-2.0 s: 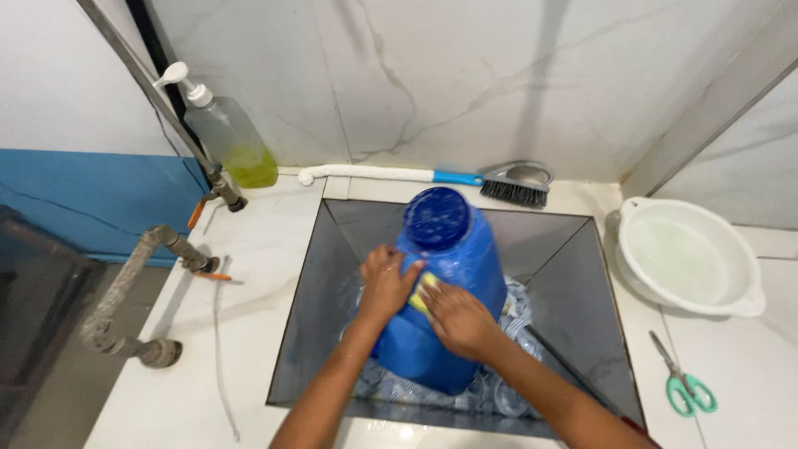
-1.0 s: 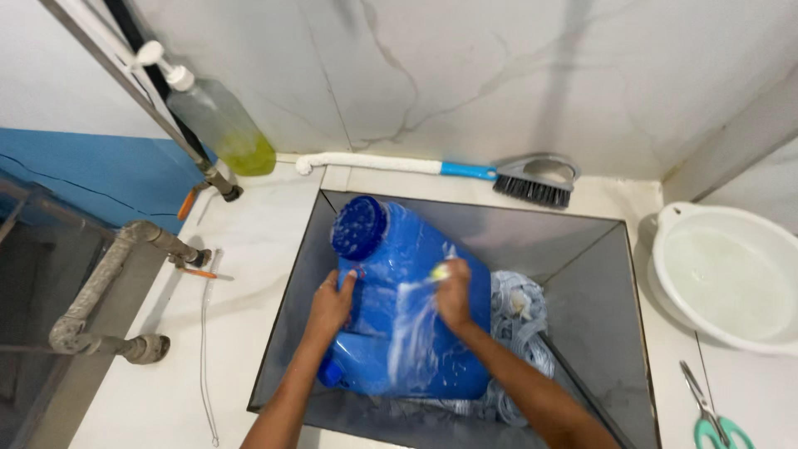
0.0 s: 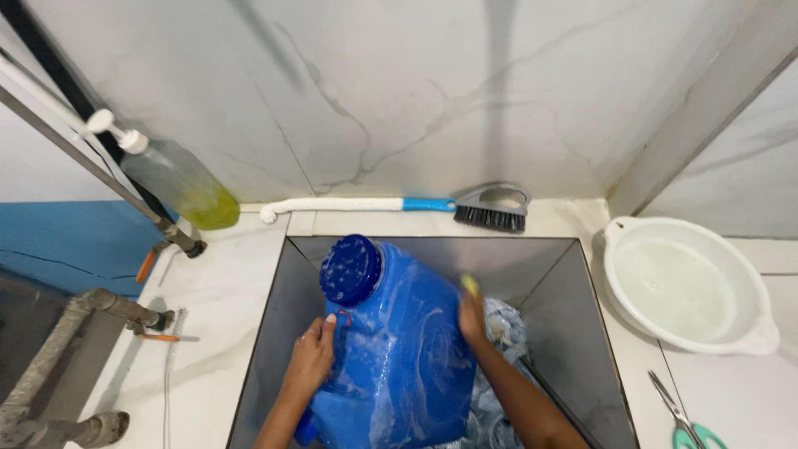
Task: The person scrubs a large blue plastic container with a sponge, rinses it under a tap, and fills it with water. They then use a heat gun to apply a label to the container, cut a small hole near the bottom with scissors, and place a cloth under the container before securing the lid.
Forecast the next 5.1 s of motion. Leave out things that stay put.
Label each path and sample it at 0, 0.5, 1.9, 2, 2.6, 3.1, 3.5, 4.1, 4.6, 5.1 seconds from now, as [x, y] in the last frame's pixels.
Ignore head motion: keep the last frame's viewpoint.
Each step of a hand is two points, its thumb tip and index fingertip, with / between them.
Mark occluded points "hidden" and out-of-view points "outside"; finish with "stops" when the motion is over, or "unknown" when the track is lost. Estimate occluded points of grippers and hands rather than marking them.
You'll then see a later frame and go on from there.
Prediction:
large blue plastic container: [393, 353] [417, 352] [404, 375] [398, 372] [386, 351] [384, 356] [386, 356] [414, 354] [447, 372] [426, 368]
round dark blue lid: [349, 269] [421, 282] [314, 395] [299, 385] [301, 382] [308, 396] [316, 399] [372, 378] [530, 324] [464, 300]
yellow sponge: [469, 286] [446, 245] [477, 285] [454, 290] [451, 289] [424, 333] [462, 353] [420, 322] [459, 350] [477, 258]
left hand: [330, 318]/[332, 333] [369, 314]/[367, 315] [401, 328]/[389, 306] [389, 342]/[383, 316] [352, 293]/[348, 294] [331, 291]/[324, 303] [338, 292]/[320, 294] [401, 274]/[381, 246] [450, 333]/[429, 305] [414, 340]/[384, 327]
right hand: [461, 281]/[457, 284] [459, 244]/[447, 251] [463, 285]/[459, 288] [465, 274]/[443, 269] [446, 302]/[452, 289] [412, 350]/[426, 329] [452, 352]/[465, 355] [435, 329]/[425, 313] [485, 333]/[479, 312] [483, 243]/[472, 238]

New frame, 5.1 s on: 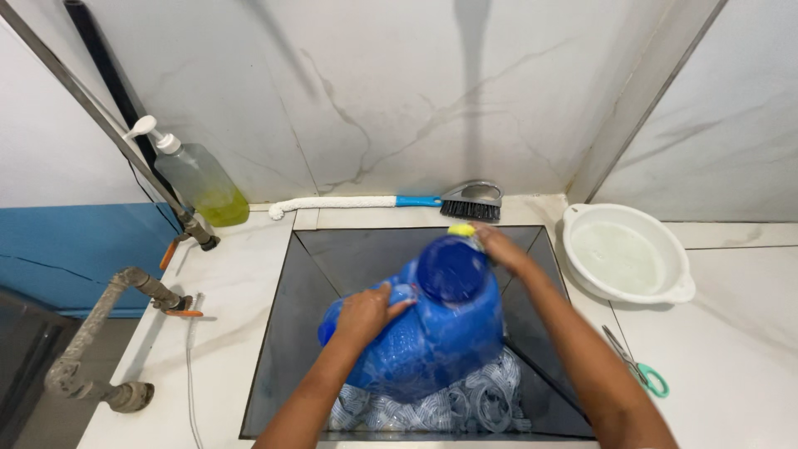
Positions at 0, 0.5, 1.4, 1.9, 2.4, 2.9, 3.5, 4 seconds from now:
large blue plastic container: [421, 327] [398, 343] [399, 332] [416, 319] [417, 330] [420, 314] [402, 323] [383, 324]
round dark blue lid: [451, 269] [377, 300] [353, 256] [398, 239] [421, 245] [460, 263] [427, 267] [359, 245]
yellow sponge: [461, 231] [454, 284] [417, 236] [487, 245] [618, 253] stops
orange valve handle: [168, 254] [168, 254] [168, 254] [168, 254] [168, 254] [162, 248] [154, 239] [156, 238]
left hand: [411, 303]/[385, 296] [343, 345]/[331, 334] [354, 317]/[340, 323] [387, 293]/[367, 300] [391, 277]/[392, 286] [158, 237]/[162, 251] [192, 222]/[167, 221] [352, 299]/[335, 291]
right hand: [466, 226]/[456, 223] [464, 278]/[460, 270] [419, 248]/[419, 241] [499, 261]/[499, 247] [424, 235]/[426, 213] [440, 246]/[456, 228] [409, 240]/[419, 231] [359, 200]/[358, 207]

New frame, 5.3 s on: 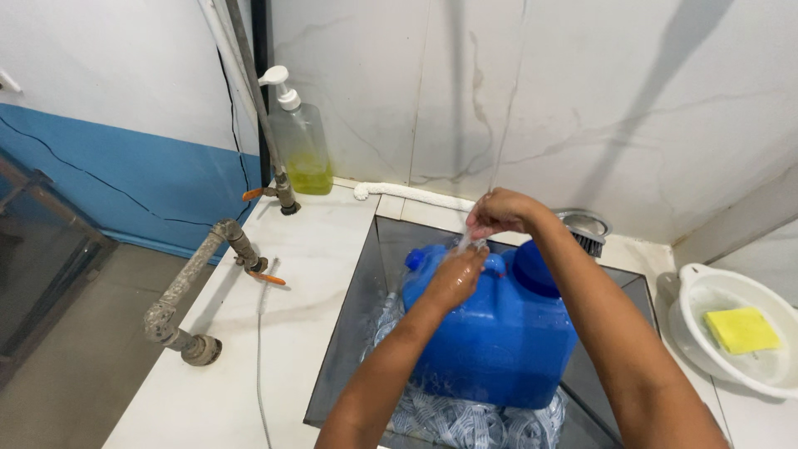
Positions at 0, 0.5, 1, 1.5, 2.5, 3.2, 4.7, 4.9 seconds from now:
large blue plastic container: [490, 327] [464, 336] [461, 346] [500, 353] [485, 362] [479, 385] [459, 381] [460, 382]
round dark blue lid: [536, 268] [471, 252] [451, 264] [560, 304] [532, 290] [470, 216] [479, 227] [482, 226]
left hand: [482, 267]/[488, 248] [443, 284]/[428, 277] [429, 304]/[413, 296] [507, 323]/[495, 309] [467, 341]/[473, 330] [463, 386]/[461, 375] [441, 380]/[438, 367] [443, 380]/[439, 368]
right hand: [476, 213]/[470, 222] [479, 214]/[472, 223] [464, 199]/[460, 204] [516, 289]/[512, 283] [549, 282]/[516, 261] [469, 245]/[468, 241] [477, 266]/[472, 259] [480, 265]/[474, 258]

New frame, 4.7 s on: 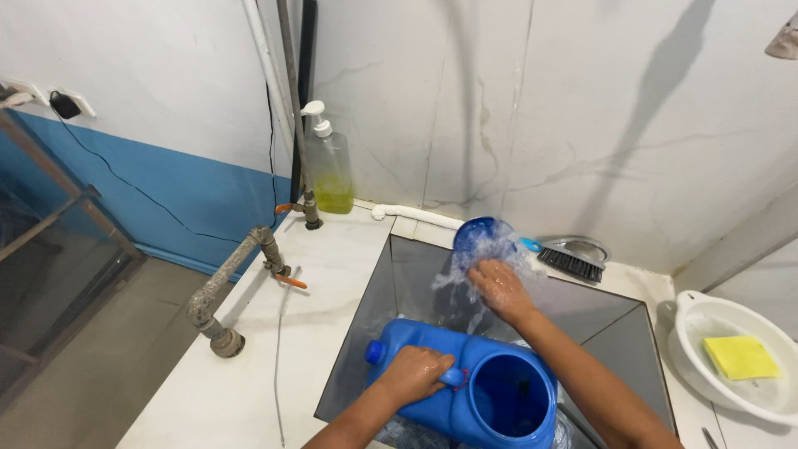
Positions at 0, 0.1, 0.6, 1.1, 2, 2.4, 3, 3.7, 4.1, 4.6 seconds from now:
large blue plastic container: [461, 384] [462, 384] [462, 384] [469, 360] [467, 355] [490, 339] [482, 354] [438, 270] [398, 264] [372, 244]
round dark blue lid: [485, 246] [487, 245] [421, 280] [335, 278] stops
left hand: [445, 383]/[442, 370] [446, 382]/[443, 370] [449, 387]/[445, 372] [461, 334]/[451, 318] [442, 317]/[429, 307] [486, 289]/[479, 270] [471, 286]/[458, 301] [352, 327]/[374, 327] [244, 336]/[271, 322] [207, 333]/[240, 319]
right hand: [482, 280]/[477, 272] [484, 279]/[480, 272] [410, 269]/[408, 262] [451, 224]/[446, 225] [491, 233]/[484, 233] [490, 229]/[482, 233] [477, 241]/[478, 246] [472, 163]/[479, 131] [481, 125]/[496, 120] [484, 110]/[499, 110]

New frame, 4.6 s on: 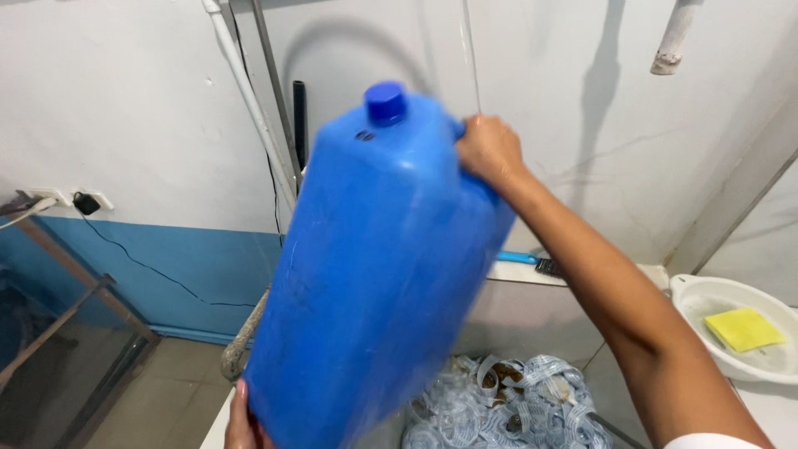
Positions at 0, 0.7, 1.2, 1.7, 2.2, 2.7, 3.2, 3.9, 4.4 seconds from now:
large blue plastic container: [380, 274] [431, 289] [554, 317] [611, 291] [514, 371] [480, 369] [500, 342] [490, 363] [491, 383]
left hand: [242, 380]/[269, 365] [310, 390]/[331, 380] [490, 234]/[474, 208] [710, 223]/[647, 176] [491, 321]/[476, 308] [463, 338]/[447, 334] [494, 306]/[476, 287] [476, 343]/[470, 336] [470, 387]/[458, 372]
right hand: [455, 147]/[468, 145] [461, 165]/[470, 144] [569, 330]/[565, 305] [571, 329]/[562, 305] [534, 321]/[537, 285] [479, 250]/[475, 256] [479, 238]/[473, 247] [485, 243]/[480, 246] [548, 321]/[539, 312]

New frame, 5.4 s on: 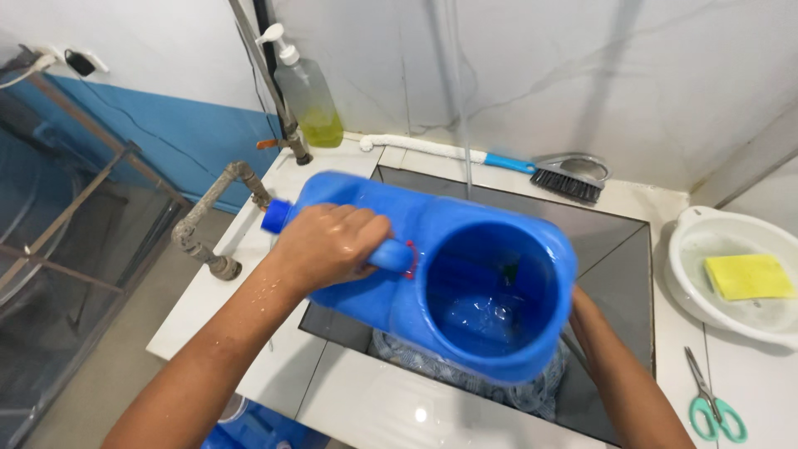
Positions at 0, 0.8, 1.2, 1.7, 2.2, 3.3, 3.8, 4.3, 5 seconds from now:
large blue plastic container: [424, 274] [450, 272] [460, 268] [398, 175] [477, 199] [616, 249] [633, 266] [619, 251] [566, 180]
orange valve handle: [277, 214] [277, 214] [277, 214] [277, 214] [277, 214] [240, 192] [245, 190] [261, 218] [258, 220]
left hand: [378, 252]/[370, 237] [431, 214]/[423, 230] [425, 237]/[434, 245] [333, 264]/[364, 264] [238, 153]/[277, 142] [241, 179]/[239, 168] [255, 183]/[241, 174] [287, 219]/[270, 197] [323, 177]/[370, 156]
right hand: [534, 252]/[519, 268] [450, 146]/[445, 153] [444, 238]/[445, 200] [390, 26]/outside [567, 190]/[568, 170] [513, 278]/[511, 258] [521, 281]/[519, 261] [519, 276]/[515, 255] [513, 243]/[505, 220]

